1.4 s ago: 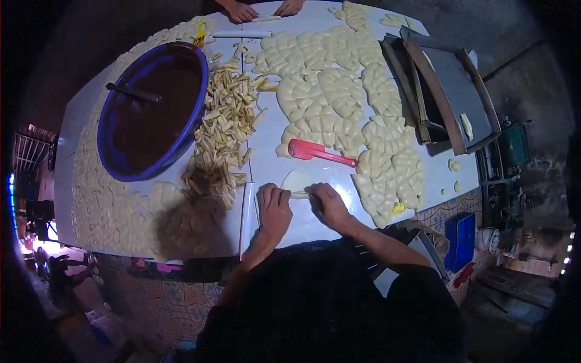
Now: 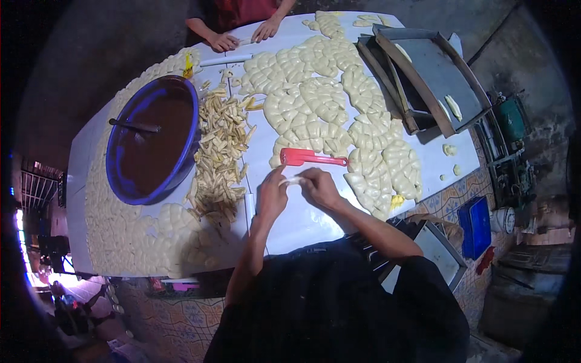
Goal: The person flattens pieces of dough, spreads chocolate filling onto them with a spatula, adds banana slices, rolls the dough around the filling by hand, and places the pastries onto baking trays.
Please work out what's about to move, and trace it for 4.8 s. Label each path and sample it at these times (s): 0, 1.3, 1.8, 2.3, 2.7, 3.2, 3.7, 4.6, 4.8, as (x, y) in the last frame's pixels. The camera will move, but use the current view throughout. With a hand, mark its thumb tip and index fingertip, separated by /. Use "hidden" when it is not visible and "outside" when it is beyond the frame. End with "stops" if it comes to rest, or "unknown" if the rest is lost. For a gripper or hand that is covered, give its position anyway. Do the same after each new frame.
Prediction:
rolled dough pastry: (293, 181) (310, 230) stops
round dough piece: (458, 170) (458, 170) (458, 170) (458, 170) (458, 170) (439, 165) (331, 194) (335, 201) (323, 205)
tiny dough scrap: (443, 177) (443, 177) (443, 177) (443, 177) (443, 177) (443, 177) (443, 177) (362, 199) hidden
white rolling pin: (250, 211) (255, 217) (252, 231) stops
left hand: (285, 181)/(286, 172) (271, 232)/(270, 223) (284, 240)/(283, 233) (297, 236)/(289, 218) (286, 226)/(281, 214) (283, 209)/(284, 205) (327, 193)/(315, 179) (331, 203)/(330, 193) (321, 206)/(317, 193)
right hand: (305, 180)/(300, 174) (300, 206)/(299, 181) (300, 224)/(284, 210) (309, 193)/(301, 176) (402, 172)/(402, 165) (435, 163)/(437, 159) (333, 204)/(326, 183) (361, 201)/(358, 188) (328, 209)/(324, 188)

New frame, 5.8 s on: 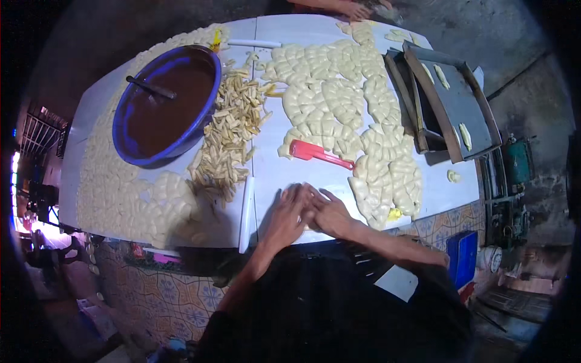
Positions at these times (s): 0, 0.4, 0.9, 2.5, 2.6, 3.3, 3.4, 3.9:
round dough piece: (304, 209) (307, 208) (301, 195) stops
red spatula: (320, 154) (320, 154) (320, 154) (210, 113) (205, 112) (213, 125) (257, 143) (321, 206)
white rolling pin: (247, 213) (247, 213) (305, 191) (249, 210) (254, 210) (255, 208) (248, 207) (250, 210)
left hand: (311, 210)/(304, 183) (319, 221)/(297, 188) (291, 195)/(296, 184) (256, 230)/(249, 212) (259, 229)/(253, 212) (258, 230)/(250, 210) (256, 226)/(247, 208) (252, 223)/(244, 205)
right hand: (311, 213)/(303, 195) (315, 209)/(311, 191) (320, 194)/(318, 181) (226, 117)/(220, 113) (211, 116)/(205, 114) (218, 118)/(211, 126) (264, 143)/(248, 149) (321, 217)/(315, 200)

